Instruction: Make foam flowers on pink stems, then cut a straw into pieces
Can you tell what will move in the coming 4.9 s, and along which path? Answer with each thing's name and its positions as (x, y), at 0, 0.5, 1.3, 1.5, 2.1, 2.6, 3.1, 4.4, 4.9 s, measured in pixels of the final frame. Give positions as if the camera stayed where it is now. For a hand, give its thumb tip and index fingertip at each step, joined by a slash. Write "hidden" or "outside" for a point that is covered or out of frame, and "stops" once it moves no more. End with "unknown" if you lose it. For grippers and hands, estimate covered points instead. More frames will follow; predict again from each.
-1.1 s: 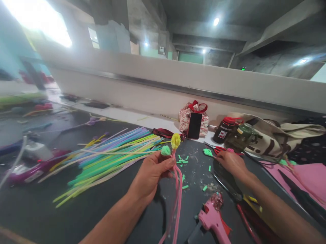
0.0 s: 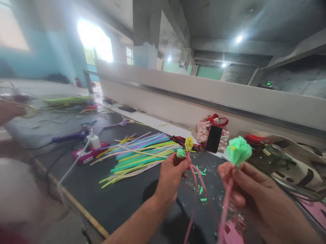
yellow and green flower sprig on pink stems: (188, 157) (192, 161) (194, 163) (193, 162) (195, 163) (195, 164) (191, 161) (191, 161) (178, 158)
green flower on pink stem: (237, 157) (201, 162) (197, 162) (198, 162) (202, 162) (204, 163) (201, 160) (199, 162) (196, 166)
left hand: (191, 159)/(189, 157) (193, 165)/(192, 163) (195, 166)/(193, 163) (196, 167)/(193, 163) (198, 173)/(194, 164) (198, 174)/(195, 164) (196, 171)/(192, 162) (196, 169)/(194, 167) (185, 167)/(181, 166)
right hand: (225, 171)/(223, 176) (196, 172)/(196, 175) (192, 167)/(194, 169) (192, 169)/(193, 170) (196, 170)/(197, 174) (196, 167)/(197, 173) (197, 171)/(196, 172) (197, 169)/(198, 178) (195, 172)/(201, 180)

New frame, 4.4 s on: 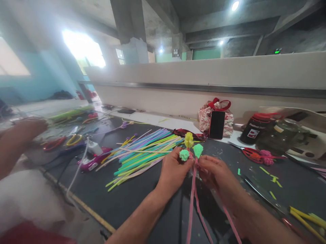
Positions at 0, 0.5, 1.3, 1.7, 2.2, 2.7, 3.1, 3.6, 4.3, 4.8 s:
yellow and green flower sprig on pink stems: (190, 153) (173, 152) (185, 163) (184, 163) (183, 162) (183, 166) (183, 164) (174, 174) (165, 178) (164, 173)
green flower on pink stem: (198, 152) (197, 157) hidden hidden hidden (189, 160) (189, 160) (189, 160) (189, 160) (185, 151)
left hand: (196, 160)/(193, 159) (181, 161)/(178, 160) (191, 174)/(187, 172) (196, 173)/(189, 166) (187, 169)/(190, 169) (190, 173)/(187, 183) (189, 171)/(189, 180) (183, 182)/(181, 191) (172, 186)/(171, 192) (170, 179)/(170, 187)
right hand: (196, 160)/(200, 169) (198, 163)/(205, 170) (188, 185)/(191, 189) (194, 178)/(192, 184) (190, 175)/(195, 187) (194, 177)/(194, 187) (191, 178)/(193, 187) (190, 181)/(188, 186) (201, 177)/(198, 179) (199, 156)/(201, 162)

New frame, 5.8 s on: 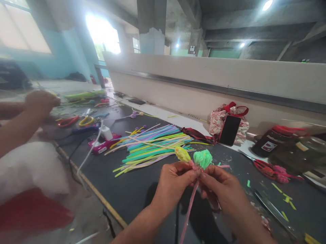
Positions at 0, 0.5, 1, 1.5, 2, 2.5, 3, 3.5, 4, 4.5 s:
yellow and green flower sprig on pink stems: (192, 165) (189, 163) (201, 159) (204, 159) (202, 157) (194, 155) (202, 156) stops
green flower on pink stem: (203, 161) (211, 162) (232, 158) (195, 159) (190, 161) (183, 155) (189, 152) (188, 151) (187, 156) (188, 156)
left hand: (199, 171)/(201, 173) (196, 169)/(196, 170) (201, 165)/(205, 168) (203, 172)/(200, 172) (200, 171)/(200, 168) (195, 165)/(195, 163) (200, 165)/(199, 163) (198, 166)/(198, 164) (201, 169)/(200, 167) (200, 168)/(199, 166)
right hand: (200, 170)/(202, 183) (203, 172)/(209, 185) (242, 179)/(238, 169) (205, 173)/(200, 173) (205, 173)/(197, 170) (210, 175)/(205, 171) (200, 170)/(196, 166) (201, 169)/(198, 170) (203, 172)/(199, 175) (202, 172)/(197, 170)

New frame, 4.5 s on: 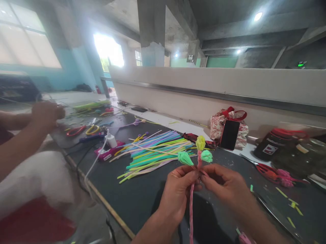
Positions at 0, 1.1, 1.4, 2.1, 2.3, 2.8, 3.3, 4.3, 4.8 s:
yellow and green flower sprig on pink stems: (200, 159) (212, 162) (211, 161) (209, 160) (210, 162) (203, 154) (201, 162) (206, 163) (206, 162)
green flower on pink stem: (186, 159) (197, 154) (198, 153) (201, 152) (201, 155) (195, 150) (192, 161) (192, 168) (194, 163)
left hand: (199, 172)/(199, 170) (207, 169)/(203, 171) (222, 193)/(224, 196) (201, 165)/(199, 171) (200, 165)/(198, 171) (194, 163)/(193, 165) (198, 167)/(198, 169) (205, 173)/(201, 176) (204, 176)/(204, 169)
right hand: (201, 176)/(197, 174) (234, 196)/(220, 193) (237, 181)/(239, 193) (206, 179)/(205, 188) (206, 179)/(204, 188) (197, 165)/(198, 170) (199, 172)/(205, 180) (204, 173)/(202, 177) (205, 169)/(204, 175)

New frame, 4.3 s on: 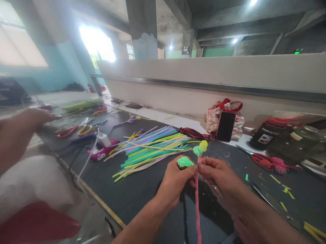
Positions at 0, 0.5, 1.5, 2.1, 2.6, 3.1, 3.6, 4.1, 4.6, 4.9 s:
yellow and green flower sprig on pink stems: (200, 157) (200, 156) (203, 156) (208, 157) (202, 154) (202, 154) (201, 153) (200, 155) (202, 157) (204, 157)
green flower on pink stem: (186, 163) (188, 157) (209, 178) (201, 170) (204, 172) (193, 162) (196, 166) (189, 156) (189, 159) (191, 157)
left hand: (199, 167)/(195, 170) (198, 170)/(198, 162) (198, 174)/(203, 170) (199, 170)/(201, 173) (198, 170)/(200, 172) (199, 166)/(196, 166) (202, 173)/(198, 169) (198, 165)/(198, 162) (198, 166)/(201, 173) (201, 168)/(202, 168)
right hand: (197, 166)/(196, 171) (199, 163)/(198, 169) (200, 166)/(200, 168) (203, 170)/(201, 169) (200, 159)/(200, 161) (199, 158)/(196, 155) (199, 159)/(199, 159) (199, 159)/(193, 158) (201, 162)/(198, 162) (203, 162)/(199, 160)

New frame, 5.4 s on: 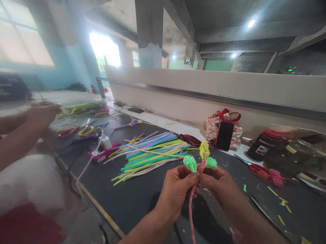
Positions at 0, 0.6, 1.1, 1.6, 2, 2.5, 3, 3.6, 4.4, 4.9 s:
yellow and green flower sprig on pink stems: (203, 165) (200, 161) (201, 158) (199, 159) (200, 160) (203, 161) (202, 169) (203, 159) (195, 172) (189, 177)
green flower on pink stem: (191, 164) (190, 164) (191, 159) (190, 160) (188, 162) (189, 165) (188, 168) (191, 162) (188, 179) (188, 179)
left hand: (201, 173)/(199, 177) (202, 169)/(202, 174) (199, 169)/(198, 172) (198, 168)/(197, 169) (201, 167)/(200, 169) (202, 171)/(200, 171) (201, 172)/(201, 173) (202, 176)/(203, 170) (190, 172)/(197, 175) (196, 186)/(196, 187)
right hand: (199, 176)/(195, 168) (201, 172)/(197, 169) (200, 167)/(197, 169) (198, 173)/(195, 171) (200, 172)/(198, 175) (203, 173)/(201, 176) (201, 178)/(199, 183) (203, 171)/(202, 175) (200, 183)/(201, 190) (198, 189)/(201, 198)

